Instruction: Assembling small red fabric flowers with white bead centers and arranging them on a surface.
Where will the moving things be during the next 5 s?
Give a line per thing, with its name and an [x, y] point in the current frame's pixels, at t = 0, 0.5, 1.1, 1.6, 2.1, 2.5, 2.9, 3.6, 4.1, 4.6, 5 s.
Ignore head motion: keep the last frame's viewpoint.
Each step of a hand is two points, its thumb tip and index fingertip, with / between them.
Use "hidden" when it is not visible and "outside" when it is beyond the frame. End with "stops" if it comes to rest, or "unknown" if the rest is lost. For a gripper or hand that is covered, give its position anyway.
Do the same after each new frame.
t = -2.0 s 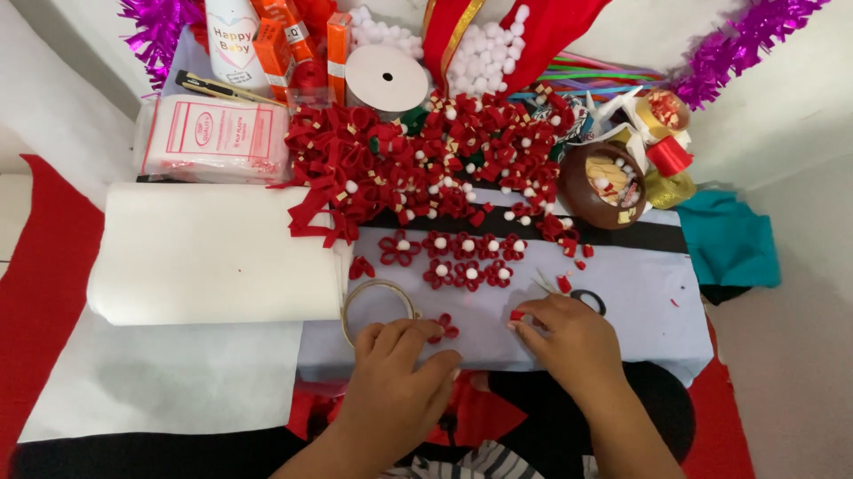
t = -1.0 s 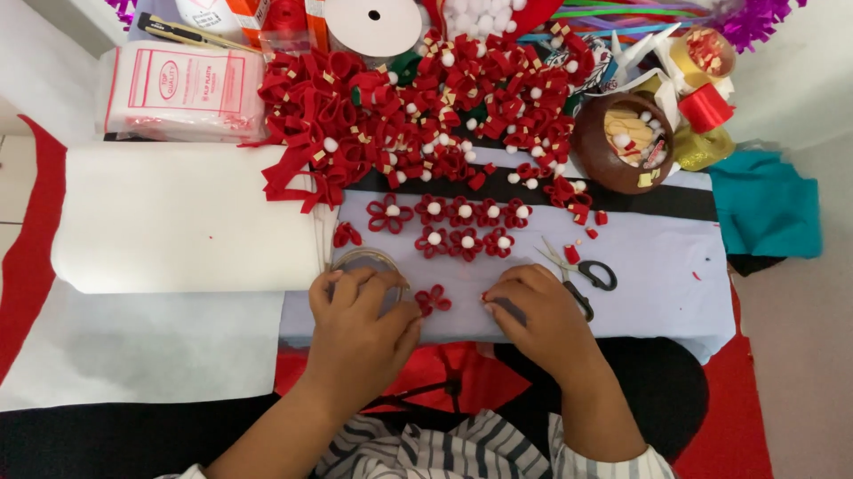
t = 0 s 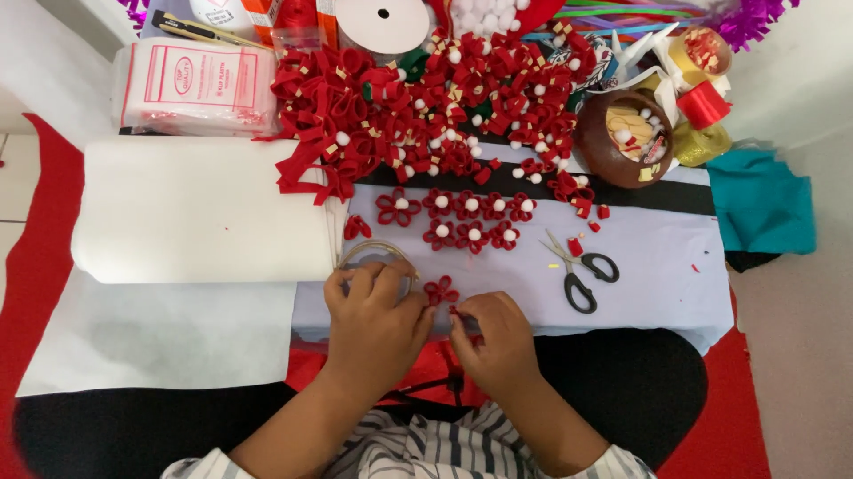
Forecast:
left hand: [431, 305]/[420, 300] [430, 308]/[421, 303] [431, 309]/[422, 300] [438, 306]/[431, 275] [433, 298]/[430, 280] [428, 295]/[425, 270] [440, 293]/[436, 275] [449, 301]/[424, 280] [440, 303]/[428, 283] [413, 291]/[420, 276] [412, 285]/[421, 284]
right hand: [453, 323]/[458, 310] [452, 327]/[457, 307] [449, 318]/[455, 304] [460, 314]/[469, 278] [457, 317]/[454, 275] [460, 317]/[454, 273] [451, 307]/[448, 267] [452, 307]/[448, 273] stops

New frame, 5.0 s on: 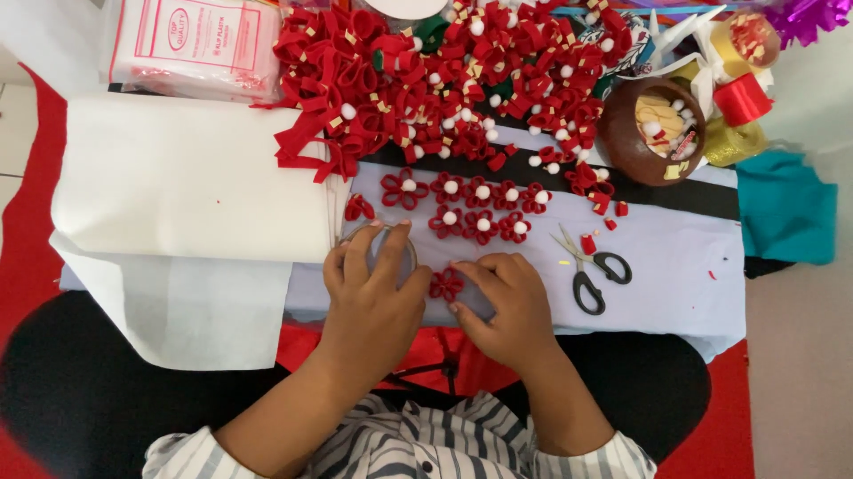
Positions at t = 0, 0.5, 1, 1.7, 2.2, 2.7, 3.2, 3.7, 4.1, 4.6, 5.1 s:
left hand: [413, 274]/[423, 274] [419, 274]/[424, 276] [422, 287]/[424, 276] [425, 287]/[425, 274] [422, 282]/[427, 269] [424, 273]/[427, 277] [428, 291]/[423, 280] [428, 285]/[419, 280] [427, 282]/[418, 284] [416, 273]/[421, 267] [420, 260]/[420, 264]
right hand: [453, 298]/[453, 264] [452, 297]/[451, 263] [453, 297]/[451, 263] [451, 296]/[450, 265] [464, 280]/[459, 273] [458, 280]/[449, 283] [443, 290]/[447, 276] [441, 294]/[444, 283] [442, 294]/[444, 283] [458, 285]/[456, 273] [462, 281]/[455, 267]

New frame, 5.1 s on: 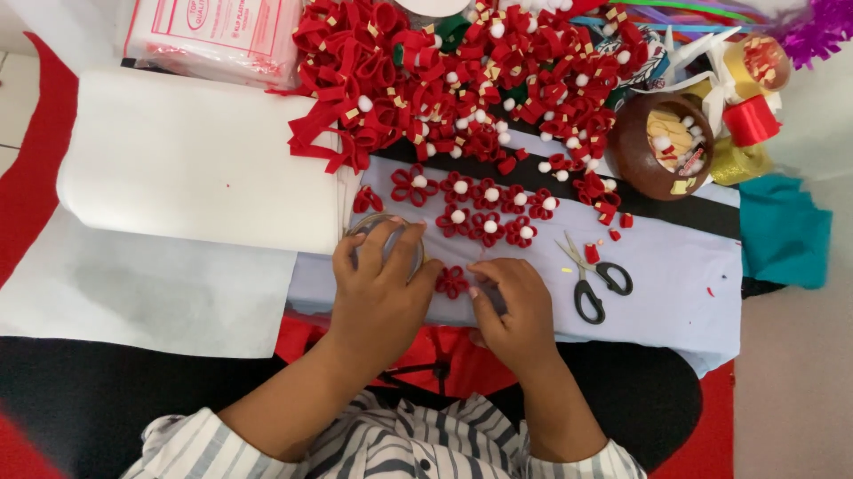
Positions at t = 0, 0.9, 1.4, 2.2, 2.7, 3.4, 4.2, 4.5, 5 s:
roll of yellow tape: [385, 246] [385, 246] [385, 246] [385, 245] [367, 254] [451, 315] [475, 365] [472, 379] [480, 390]
black-handled scissors: [593, 277] [593, 277] [593, 277] [593, 277] [590, 279] [623, 339] [575, 334] [568, 348] [545, 355]
left hand: [434, 260]/[435, 263] [436, 259]/[435, 266] [438, 261]/[439, 265] [420, 286]/[412, 269] [386, 292]/[410, 273] [444, 356]/[454, 325] [467, 402]/[495, 325] [471, 394]/[497, 330] [474, 413]/[508, 346]
right hand: [474, 283]/[468, 269] [465, 282]/[467, 279] [465, 286]/[469, 273] [499, 291]/[497, 288] [592, 307]/[610, 274] [611, 352]/[640, 295] [517, 344]/[555, 298] [517, 361]/[545, 314] [506, 366]/[516, 335]

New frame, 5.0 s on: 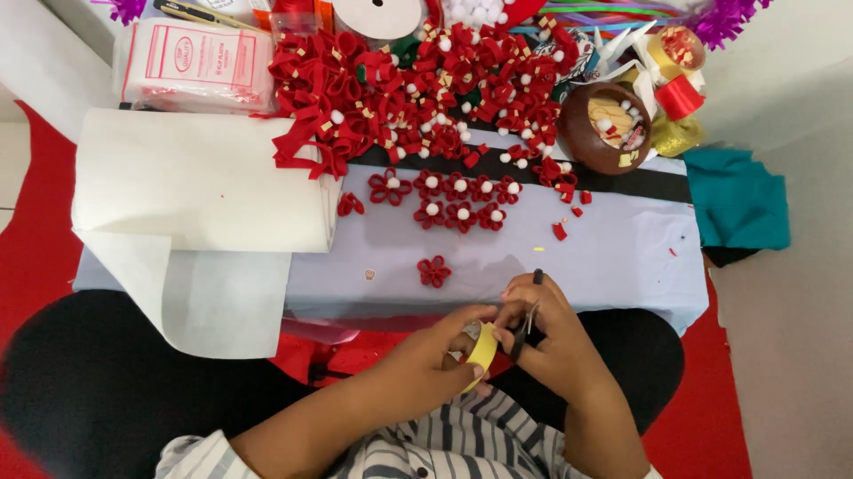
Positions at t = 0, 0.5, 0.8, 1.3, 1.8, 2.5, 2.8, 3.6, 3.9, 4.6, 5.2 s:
roll of yellow tape: [475, 355] [462, 358] [460, 352] [455, 362] [454, 362] [461, 365] [461, 364] [462, 356] [462, 355] [462, 354] [468, 345]
black-handled scissors: [529, 317] [508, 313] [502, 308] [504, 300] [526, 336] [511, 340] [517, 338] [508, 340] [511, 342] [512, 342] [524, 335]
left hand: [471, 375]/[494, 311] [462, 363]/[484, 312] [462, 358]/[476, 318] [465, 358]/[478, 327] [465, 356]/[474, 319] [469, 362]/[481, 321] [468, 363]/[475, 303] [469, 359]/[483, 311] [470, 359]/[483, 309] [469, 358]/[481, 304] [465, 354]/[479, 298]
right hand: [497, 335]/[502, 303] [498, 339]/[485, 296] [483, 330]/[484, 290] [486, 323]/[487, 281] [514, 377]/[515, 331] [508, 379]/[505, 346] [512, 375]/[508, 338] [505, 376]/[502, 341] [504, 376]/[497, 346] [503, 370]/[498, 351] [508, 360]/[507, 338]

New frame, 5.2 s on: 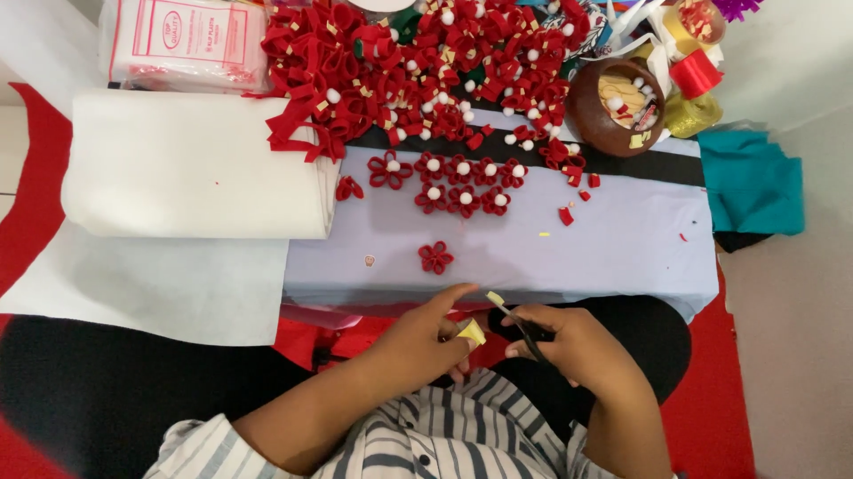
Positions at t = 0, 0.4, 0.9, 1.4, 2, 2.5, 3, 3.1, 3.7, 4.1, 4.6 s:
roll of yellow tape: [462, 341] [419, 300] [346, 235] [350, 242] stops
black-handled scissors: [522, 329] [527, 321] [504, 318] [479, 325] [470, 337] [468, 338] [473, 335] [481, 329] [481, 327] [559, 277] [615, 230]
small strip of yellow tape: [494, 298] [505, 289] [486, 289] [457, 301] [440, 316] [441, 313] [437, 282] [443, 271] [452, 277] [444, 282] [457, 301]
left hand: [460, 349]/[476, 289] [437, 301]/[446, 248] [386, 238]/[400, 201] [414, 276]/[419, 257] [430, 309]/[432, 307] [434, 305]/[434, 301] [422, 280]/[429, 277] [418, 273]/[433, 275] [430, 287]/[444, 273] [436, 294]/[440, 276] [440, 316]/[449, 297]
right hand: [505, 354]/[505, 330] [511, 346]/[508, 311] [478, 340]/[482, 306] [468, 359]/[466, 322] [458, 364]/[455, 324] [454, 365]/[453, 324] [456, 366]/[456, 325] [452, 357]/[461, 327] [448, 354]/[459, 324] [523, 284]/[564, 245] [605, 238]/[637, 222]

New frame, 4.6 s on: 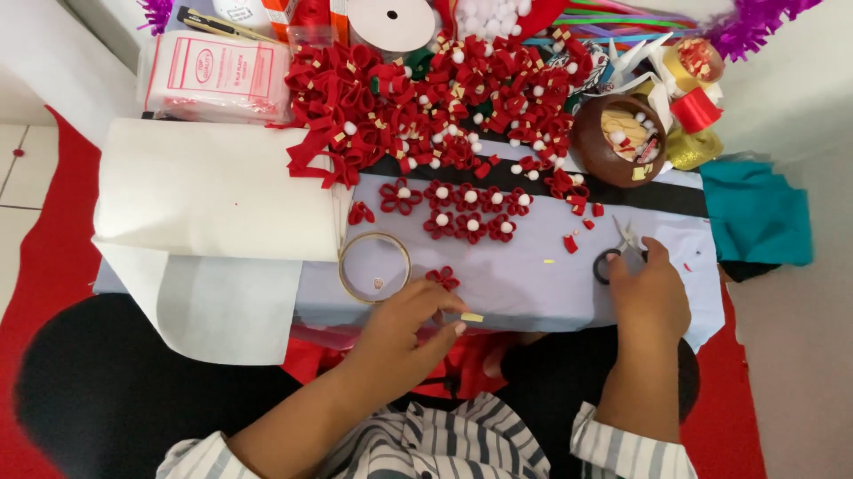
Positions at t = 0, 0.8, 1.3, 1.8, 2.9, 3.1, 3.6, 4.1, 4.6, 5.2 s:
black-handled scissors: [624, 253] [633, 231] stops
small strip of yellow tape: [472, 317] [506, 207] [474, 244] [471, 244] [468, 244] [469, 235] [472, 240] [477, 259] [471, 254] [467, 254]
left hand: [455, 330]/[465, 312] [480, 224]/[493, 208] [455, 248]/[465, 240] [456, 242]/[462, 233] [455, 248]/[460, 236] [446, 238]/[458, 230] [448, 240]/[463, 232] [454, 242]/[464, 234] [453, 251]/[465, 245] [454, 249]/[458, 250]
right hand: [614, 260]/[646, 245] [565, 223]/[571, 209] [491, 240]/[478, 241] [478, 250]/[472, 242] [480, 244]/[470, 242] [472, 249]/[475, 235] [481, 235]/[480, 231] [487, 246]/[486, 254] [482, 246]/[482, 252] [473, 253]/[472, 255]

